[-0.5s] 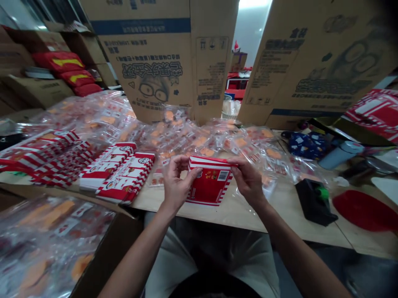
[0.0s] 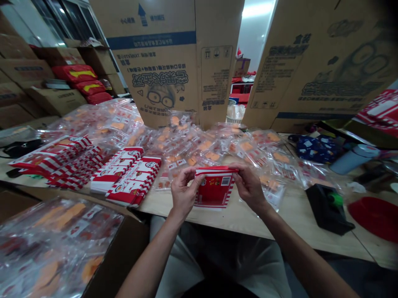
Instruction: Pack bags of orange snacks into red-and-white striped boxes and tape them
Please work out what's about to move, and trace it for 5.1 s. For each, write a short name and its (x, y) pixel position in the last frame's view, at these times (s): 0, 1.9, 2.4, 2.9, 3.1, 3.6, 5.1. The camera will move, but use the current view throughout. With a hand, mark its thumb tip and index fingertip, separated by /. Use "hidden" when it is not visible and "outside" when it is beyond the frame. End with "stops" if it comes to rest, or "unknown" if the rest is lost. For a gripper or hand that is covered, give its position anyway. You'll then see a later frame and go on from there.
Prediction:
red-and-white striped box: (213, 187) hidden hidden (242, 182) (241, 181) (231, 180) (207, 188)
right hand: (235, 175)/(229, 169) (343, 210)/(344, 213) (347, 212)/(353, 214) (343, 227)/(343, 230) (299, 211)/(294, 209) (229, 180)/(229, 167) (243, 203)/(242, 189)

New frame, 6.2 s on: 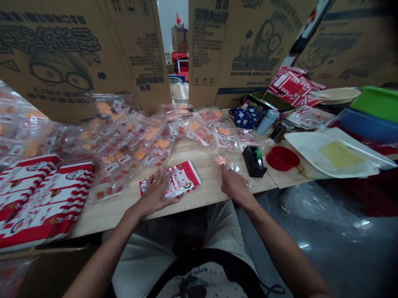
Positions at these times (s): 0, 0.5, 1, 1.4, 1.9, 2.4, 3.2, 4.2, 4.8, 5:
red-and-white striped box: (172, 181) (166, 185) (166, 185) (175, 183) (171, 174) (164, 179) (169, 186) (170, 186) (176, 192) (174, 194)
clear bag of orange snacks: (229, 170) (210, 197) (194, 202) (228, 171) (228, 168) (204, 156) (197, 186) hidden hidden hidden
left hand: (178, 197)/(173, 172) (194, 174)/(197, 178) (190, 183)/(192, 189) (196, 192)/(189, 163) (178, 201)/(164, 149) (174, 209)/(155, 153) (174, 216)/(168, 158) (190, 203)/(190, 171) (201, 202)/(198, 174) (202, 202)/(197, 173)
right hand: (228, 183)/(223, 166) (215, 194)/(209, 169) (199, 225)/(196, 189) (220, 178)/(221, 157) (232, 183)/(215, 155) (210, 187)/(196, 152) (210, 216)/(183, 180) unknown

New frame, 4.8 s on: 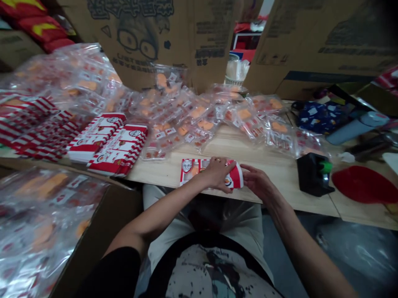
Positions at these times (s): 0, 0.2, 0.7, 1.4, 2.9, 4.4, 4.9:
red-and-white striped box: (211, 173) (210, 174) (212, 171) (215, 173) (206, 148) (215, 150) (215, 151)
left hand: (233, 192)/(236, 163) (235, 192)/(236, 162) (189, 164)/(193, 158) (222, 189)/(218, 166) (207, 155)/(203, 145) (197, 142)/(198, 141) (200, 139)/(197, 128)
right hand: (240, 176)/(239, 166) (235, 176)/(232, 165) (234, 168)/(229, 161) (221, 179)/(219, 163) (218, 152)/(205, 139) (236, 148)/(238, 135) (239, 142)/(236, 132)

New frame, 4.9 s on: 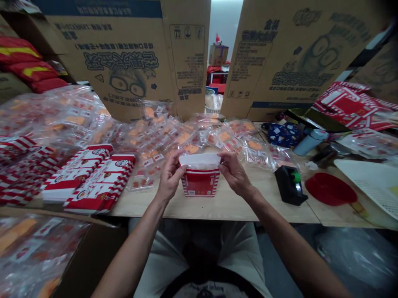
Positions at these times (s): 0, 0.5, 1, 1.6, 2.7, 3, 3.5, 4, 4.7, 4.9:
red-and-white striped box: (200, 175) (200, 179) (201, 182) (200, 186) (225, 180) (226, 181) (227, 180) (228, 181) (219, 181) (218, 181)
black tape dispenser: (290, 185) (290, 185) (290, 185) (290, 185) (290, 185) (290, 185) (297, 181) (296, 184) stops
left hand: (186, 166)/(183, 156) (189, 178)/(191, 172) (191, 172)/(194, 168) (189, 177)/(197, 172) (222, 172)/(221, 169) (223, 173)/(221, 170) (220, 172)/(218, 172) (220, 176)/(221, 179) (215, 183)/(217, 178) (215, 181)/(215, 173)
right hand: (220, 166)/(216, 157) (220, 176)/(212, 171) (215, 171)/(206, 168) (218, 174)/(215, 176) (304, 190)/(302, 189) (300, 185)/(304, 187) (293, 193)/(296, 196) (279, 199)/(277, 199) (219, 178)/(226, 163) (224, 179)/(226, 163)

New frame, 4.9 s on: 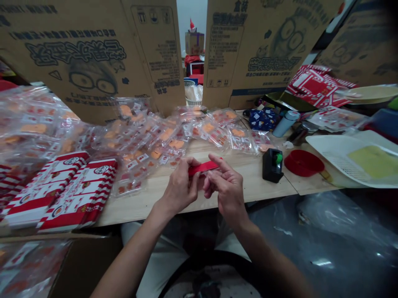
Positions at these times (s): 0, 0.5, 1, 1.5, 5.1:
left hand: (200, 173)/(198, 165) (198, 174)/(204, 171) (203, 167)/(202, 167) (197, 198)/(209, 191) (137, 160)/(149, 150)
right hand: (207, 170)/(209, 153) (204, 168)/(211, 152) (203, 174)/(214, 152) (236, 170)/(233, 161) unknown

